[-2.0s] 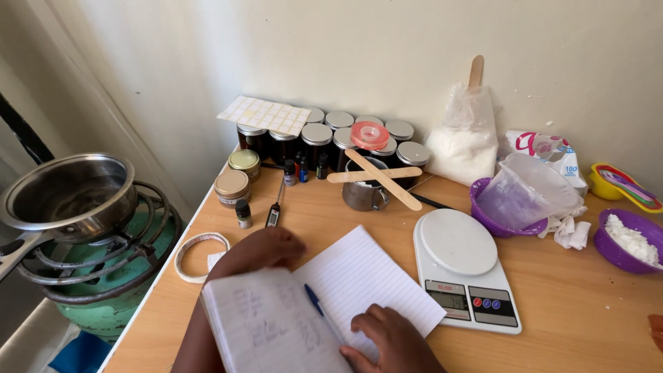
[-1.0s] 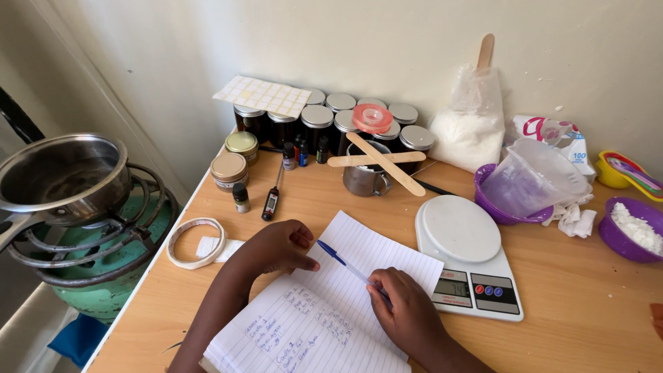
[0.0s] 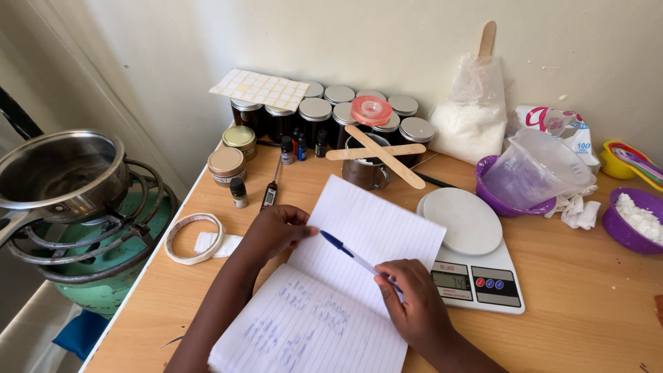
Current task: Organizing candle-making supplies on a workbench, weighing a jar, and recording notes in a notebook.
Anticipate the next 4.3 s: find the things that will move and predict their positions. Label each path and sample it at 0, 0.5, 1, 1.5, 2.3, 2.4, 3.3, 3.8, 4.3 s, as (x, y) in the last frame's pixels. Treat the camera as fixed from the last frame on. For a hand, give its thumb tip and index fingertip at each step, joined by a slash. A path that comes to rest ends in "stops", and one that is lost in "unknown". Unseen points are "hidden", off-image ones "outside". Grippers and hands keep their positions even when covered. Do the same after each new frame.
lined paper notebook: (337, 285) (353, 262) (352, 255) stops
blue ballpoint pen: (360, 261) (400, 279) (432, 303) (363, 275) (356, 290) stops
left hand: (317, 233)/(309, 230) (313, 208)/(313, 206) (328, 208)/(326, 207) stops
right hand: (379, 282)/(377, 271) (373, 289)/(386, 285) (382, 284)/(377, 291) (311, 296)/(326, 292) (303, 310)/(327, 313) stops

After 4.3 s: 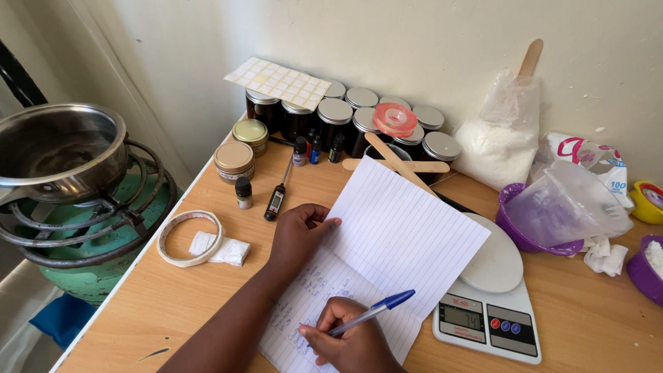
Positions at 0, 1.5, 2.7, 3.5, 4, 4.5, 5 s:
blue ballpoint pen: (362, 317) (364, 320) (363, 319) (441, 271) (425, 294) (415, 299) (413, 302)
right hand: (302, 328)/(328, 338) (308, 324)/(332, 333) (303, 332)/(328, 342) (385, 272)/(402, 280) (361, 307)/(380, 311) (355, 313)/(373, 317) (354, 314)/(374, 319)

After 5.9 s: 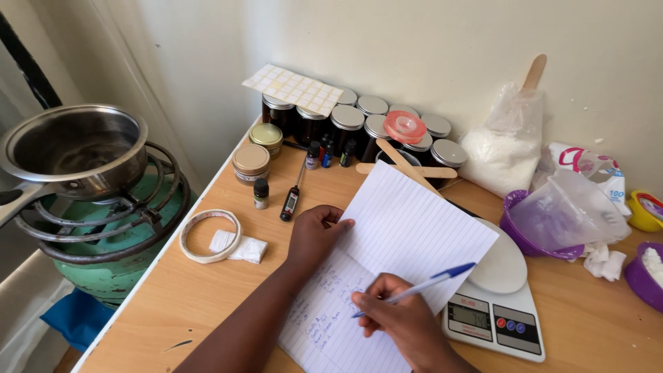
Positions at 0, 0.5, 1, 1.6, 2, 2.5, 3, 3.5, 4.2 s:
blue ballpoint pen: (412, 290) (383, 302) (382, 303) (382, 303) (383, 302) (384, 304) (379, 316) stops
right hand: (355, 296)/(371, 305) (326, 315)/(347, 321) (327, 317)/(349, 324) (327, 316)/(350, 323) (329, 314)/(351, 323) (331, 312)/(352, 323) (321, 328)/(343, 338) stops

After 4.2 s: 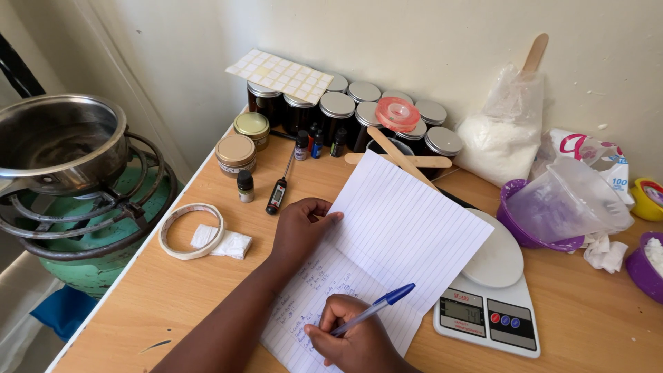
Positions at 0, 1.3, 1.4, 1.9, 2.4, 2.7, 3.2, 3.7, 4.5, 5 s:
blue ballpoint pen: (364, 314) (364, 312) (366, 310) (365, 311) (369, 306) (375, 301) (372, 307) (376, 307) (368, 307) (371, 304)
right hand: (304, 329)/(331, 340) (308, 325)/(334, 336) (309, 323)/(334, 334) (312, 322)/(335, 334) (310, 322)/(336, 332) (315, 312)/(335, 319) (313, 319)/(339, 329) (314, 321)/(338, 326) (309, 324)/(336, 331) (312, 321)/(339, 326)

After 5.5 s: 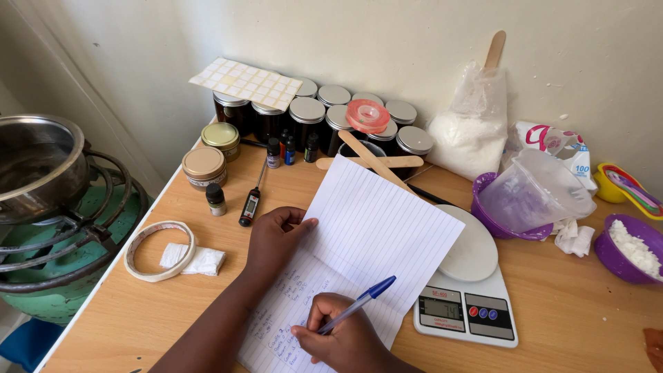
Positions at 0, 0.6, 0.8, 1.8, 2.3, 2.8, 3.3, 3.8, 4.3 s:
blue ballpoint pen: (349, 311) (353, 306) (351, 307) (351, 307) (351, 306) (354, 302) stops
right hand: (291, 331)/(319, 336) (295, 325)/(320, 333) (295, 325)/(320, 334) (297, 322)/(323, 331) (300, 322)/(323, 330) (300, 319)/(324, 326) stops

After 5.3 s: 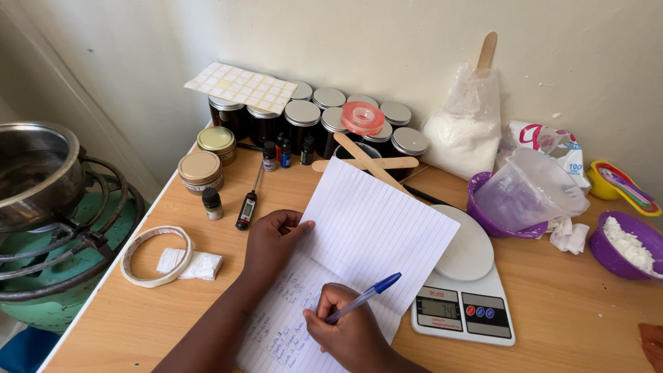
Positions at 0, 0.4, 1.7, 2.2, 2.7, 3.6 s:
blue ballpoint pen: (355, 303) (357, 301) (343, 319) (343, 319) (345, 297) (326, 272)
left hand: (311, 224)/(306, 222) (311, 224)/(307, 222) (311, 223)/(307, 222) (311, 223)/(307, 221) (295, 204)/(294, 236) (261, 192)/(270, 233)
right hand: (304, 314)/(328, 324) (304, 314)/(328, 322) (287, 343)/(314, 348) (287, 344)/(312, 346) (306, 321)/(319, 290) (416, 300)/(424, 294)

